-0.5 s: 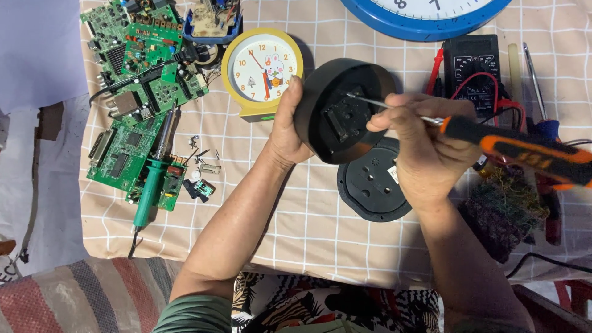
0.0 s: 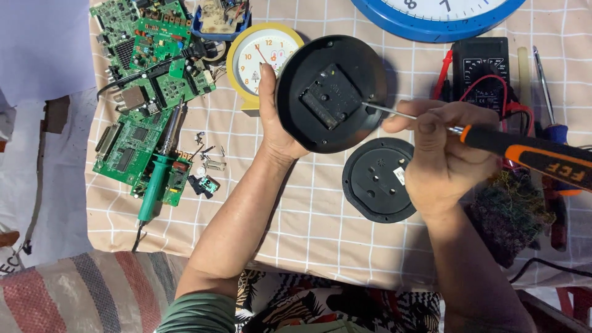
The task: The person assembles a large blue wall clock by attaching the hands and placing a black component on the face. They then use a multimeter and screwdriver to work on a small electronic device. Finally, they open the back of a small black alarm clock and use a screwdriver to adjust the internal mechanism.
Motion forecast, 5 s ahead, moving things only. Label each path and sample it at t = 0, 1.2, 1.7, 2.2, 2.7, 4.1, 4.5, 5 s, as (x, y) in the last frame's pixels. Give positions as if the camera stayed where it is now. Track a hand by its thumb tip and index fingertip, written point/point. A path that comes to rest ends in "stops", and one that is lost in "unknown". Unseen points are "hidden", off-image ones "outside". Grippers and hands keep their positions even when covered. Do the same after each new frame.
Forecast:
round black alarm clock: (331, 93) (328, 90) (337, 96) (336, 90) (339, 93) (345, 97) stops
orange and black screwdriver: (495, 142) (473, 158) (469, 148) (469, 139) (470, 145) (480, 131) (480, 120) (477, 121)
left hand: (264, 69)/(316, 57) (264, 68)/(319, 56) (274, 71)/(325, 57) (273, 68)/(324, 53) (278, 69)/(327, 56) (287, 72)/(326, 62) (288, 72)/(330, 62) (285, 72)/(325, 60)
right hand: (430, 111)/(442, 118) (401, 128)/(402, 129) (390, 118)/(385, 134) (392, 115)/(391, 117) (379, 121)/(394, 119) (380, 116)/(392, 127) (391, 111)/(381, 130) (387, 112)/(385, 114)

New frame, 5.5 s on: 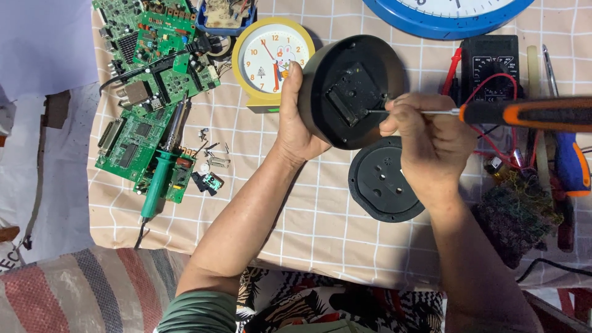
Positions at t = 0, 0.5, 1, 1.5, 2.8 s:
round black alarm clock: (352, 93) (350, 93) (354, 103) (352, 107) (351, 100)
orange and black screwdriver: (490, 113) (507, 144) (524, 109) (546, 93) (533, 99)
left hand: (294, 67)/(335, 55) (285, 66)/(333, 54) (293, 70)/(338, 62) (292, 71)/(343, 68) (290, 66)/(342, 62)
right hand: (405, 104)/(390, 123) (434, 108)/(422, 115) (453, 99)/(442, 98) (517, 90)/(491, 62) (553, 86)/(519, 77)

